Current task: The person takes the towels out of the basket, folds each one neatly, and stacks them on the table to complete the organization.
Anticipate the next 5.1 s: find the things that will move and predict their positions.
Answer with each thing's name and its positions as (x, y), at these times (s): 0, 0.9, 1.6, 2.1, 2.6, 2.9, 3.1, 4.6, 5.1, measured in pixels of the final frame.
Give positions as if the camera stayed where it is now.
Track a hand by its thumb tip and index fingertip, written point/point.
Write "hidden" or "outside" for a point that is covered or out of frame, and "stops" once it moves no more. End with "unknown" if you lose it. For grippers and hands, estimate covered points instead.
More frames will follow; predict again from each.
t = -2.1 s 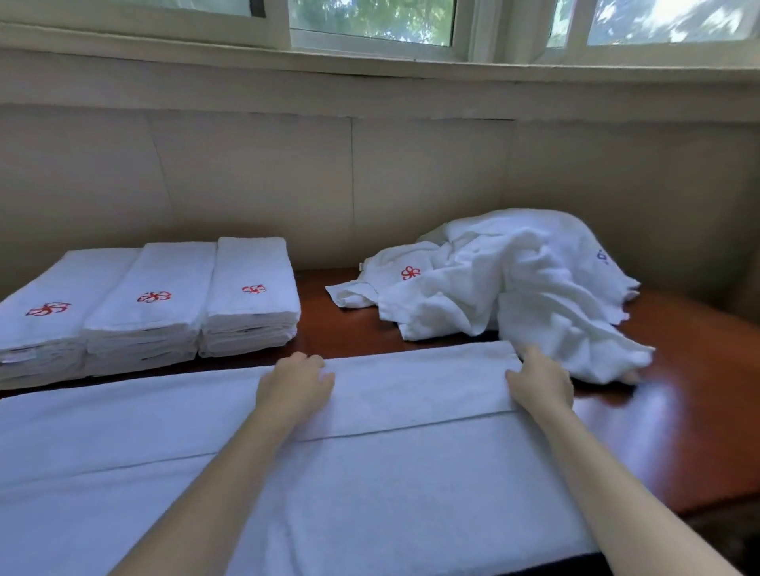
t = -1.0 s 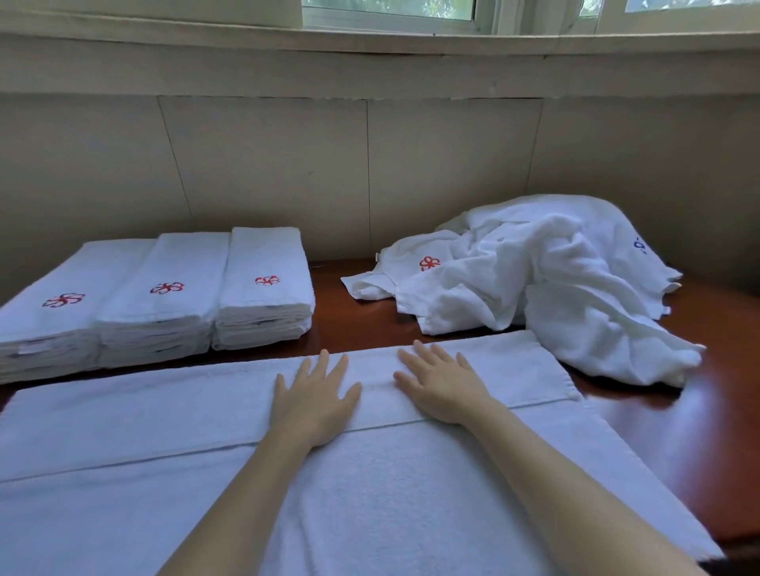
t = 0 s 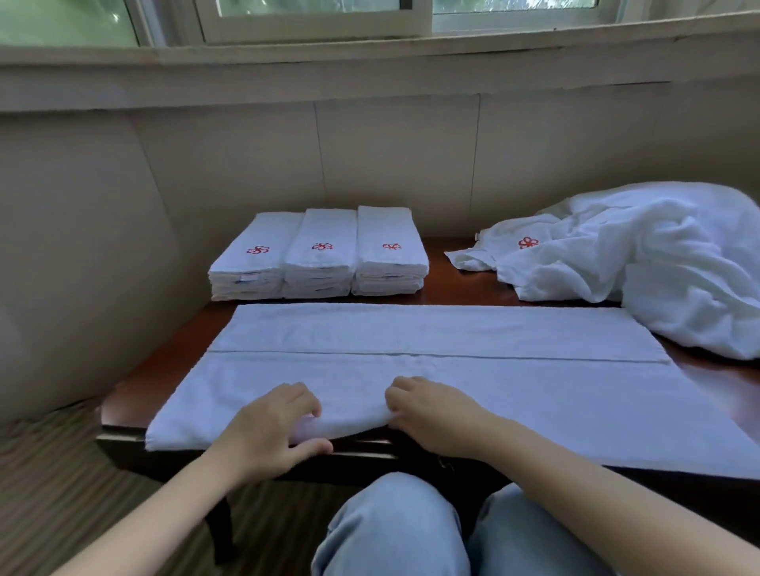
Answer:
white towel with red pinwheel logo: (433, 380) (419, 333) (436, 353) (438, 364) (444, 369) (451, 366) (451, 363) (449, 353) (545, 358)
left hand: (328, 438)/(310, 422) (258, 304)/(259, 310) (409, 324)/(416, 311) (402, 335)/(395, 312) (241, 335)/(212, 338) (193, 354)/(190, 334) (189, 353)/(181, 331) (415, 339)/(429, 317) (449, 340)/(445, 317)
right hand: (392, 411)/(393, 404) (474, 305)/(479, 309) (654, 363)/(630, 368) (673, 348)/(675, 356) (443, 343)/(451, 343) (384, 344)/(391, 326) (382, 342)/(384, 317) (458, 291)/(442, 325) (648, 325)/(647, 337)

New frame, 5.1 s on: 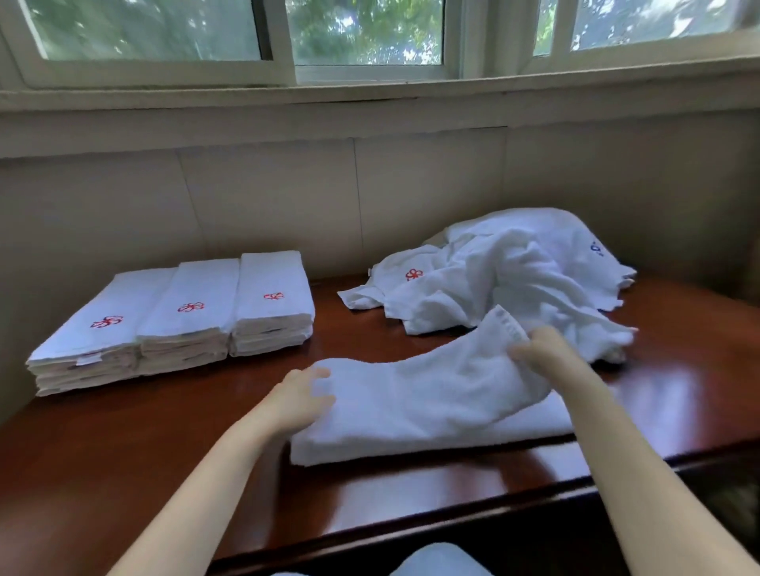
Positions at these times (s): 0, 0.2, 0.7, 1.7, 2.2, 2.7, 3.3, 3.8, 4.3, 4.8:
white towel with red pinwheel logo: (427, 398) (440, 405) (440, 402) (373, 322) (379, 397) (377, 409) (382, 409) (382, 412) (371, 417) (176, 295)
left hand: (331, 396)/(329, 369) (356, 397)/(337, 370) (363, 403)/(343, 404) (253, 311)/(266, 320) (282, 383)/(281, 394) (294, 396)/(277, 410) (299, 407)/(260, 412) (301, 418)/(285, 419) (284, 438)/(317, 413) (57, 344)/(79, 300)
right hand: (511, 349)/(512, 360) (543, 386)/(551, 391) (564, 377)/(565, 380) (385, 291)/(374, 289) (476, 361)/(504, 346) (459, 344)/(478, 338) (462, 345)/(466, 347) (479, 341)/(510, 349) (396, 375)/(401, 352) (198, 244)/(197, 198)

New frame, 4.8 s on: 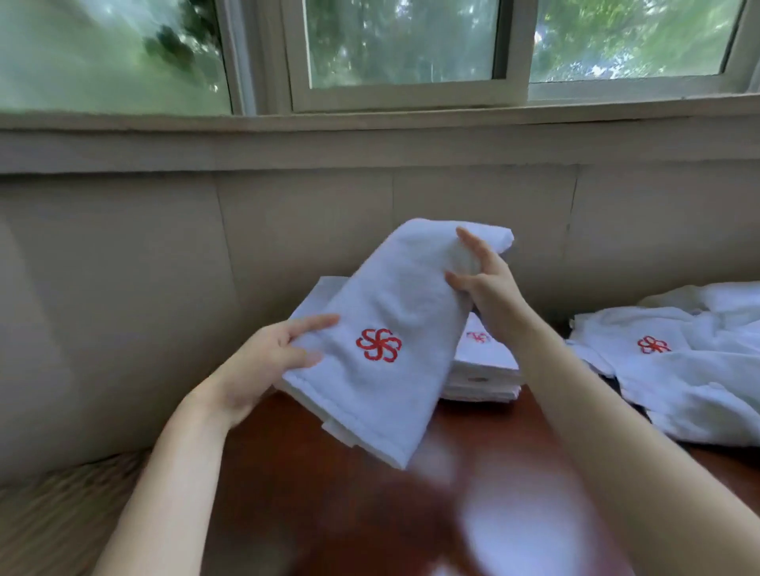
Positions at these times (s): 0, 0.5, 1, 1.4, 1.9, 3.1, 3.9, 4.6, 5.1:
white towel with red pinwheel logo: (398, 321) (323, 308) (334, 307) (335, 307) (323, 301) stops
white towel with red logo: (718, 386) (718, 386) (718, 386) (718, 386) (718, 386) (653, 418) (573, 506) (525, 490) (493, 480)
left hand: (322, 363)/(345, 321) (279, 328)/(290, 312) (288, 324)/(296, 307) (283, 324)/(290, 306) (329, 368)/(350, 341) (529, 442)/(530, 433) (533, 507)/(528, 491) unknown
right hand: (442, 275)/(455, 226) (370, 294)/(365, 303) (365, 280)/(366, 273) (337, 296)/(356, 290) (367, 350)/(356, 358) outside outside outside outside/(738, 437)

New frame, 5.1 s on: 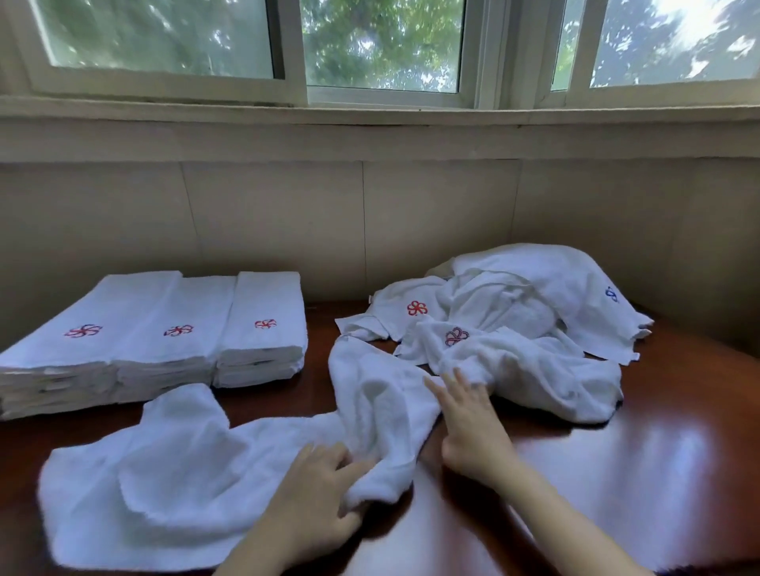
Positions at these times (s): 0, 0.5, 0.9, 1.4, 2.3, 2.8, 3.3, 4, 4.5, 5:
white towel with red logo: (279, 457) (211, 511) (206, 533) (235, 485) (226, 535) (236, 531) (246, 492) (214, 482) (210, 536) (224, 530)
left hand: (366, 506)/(389, 473) (156, 555)/(161, 501) outside (156, 529)/(169, 461) (74, 515)/(65, 478) (109, 473)/(112, 427) (85, 424)/(82, 409) outside outside (316, 466)/(333, 432)
right hand: (449, 431)/(429, 371) (364, 529)/(361, 515) (392, 534)/(401, 501) (371, 506)/(387, 454) (367, 451)/(388, 430) (338, 441)/(349, 424) (376, 386)/(391, 380) (398, 357)/(399, 342) (413, 449)/(407, 422) (429, 463)/(415, 453)

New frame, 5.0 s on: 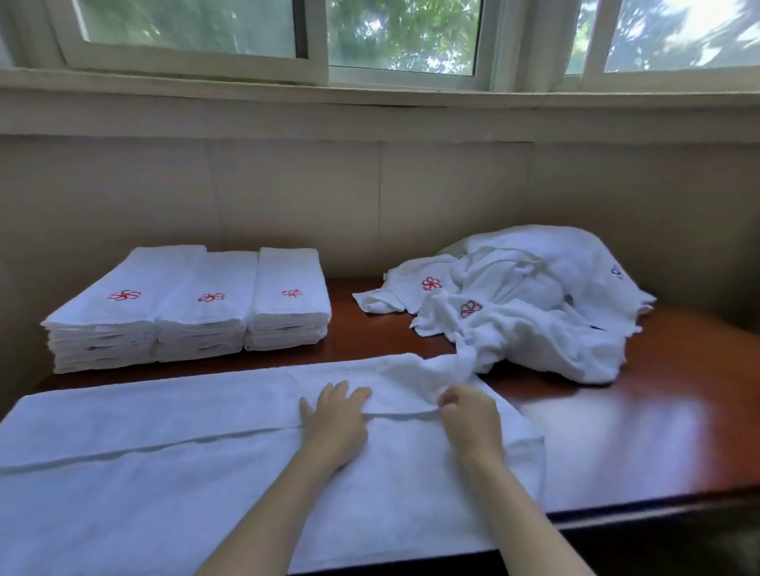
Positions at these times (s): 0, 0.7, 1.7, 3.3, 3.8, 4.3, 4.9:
white towel with red logo: (279, 457) (327, 446) (332, 435) (329, 453) (328, 452) (295, 461) (294, 460)
crumpled white towel with dark red flower logo: (522, 335) (522, 335) (519, 318) (528, 329) stops
left hand: (352, 412)/(365, 385) (342, 405)/(369, 380) (343, 404)/(371, 383) (355, 418)/(348, 381) unknown
right hand: (456, 409)/(442, 402) (533, 391)/(535, 388) (494, 348)/(510, 312) (515, 372)/(521, 378) (523, 381)/(521, 379) (518, 391)/(534, 374) (446, 394)/(448, 383)

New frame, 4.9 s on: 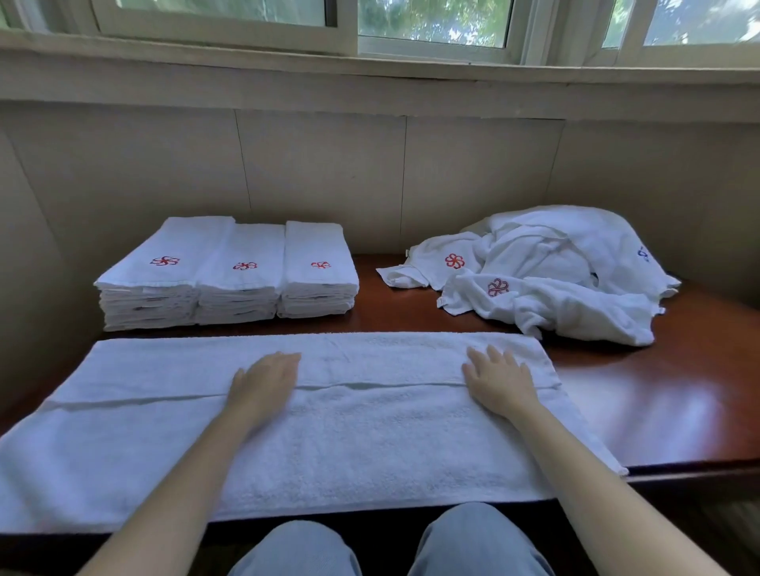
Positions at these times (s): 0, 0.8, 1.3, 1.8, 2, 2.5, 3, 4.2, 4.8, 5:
white towel with red logo: (327, 422) (327, 422) (327, 422) (327, 422) (332, 406) (312, 367) (317, 372) (349, 388) stops
left hand: (289, 366)/(296, 348) (248, 356)/(222, 340) (121, 374)/(114, 359) (121, 503)/(131, 462) (43, 485)/(84, 457) (83, 344)/(82, 363) (236, 341)/(245, 329) (319, 340)/(326, 333) (157, 371)/(109, 368) (142, 356)/(135, 368)
right hand: (470, 364)/(471, 354) (467, 348)/(468, 333) (321, 355)/(325, 338) (184, 537)/(172, 480) (232, 464)/(205, 438) (323, 324)/(324, 329) (349, 330)/(358, 327) (502, 338)/(498, 327) (351, 356)/(382, 336) (353, 358)/(377, 341)

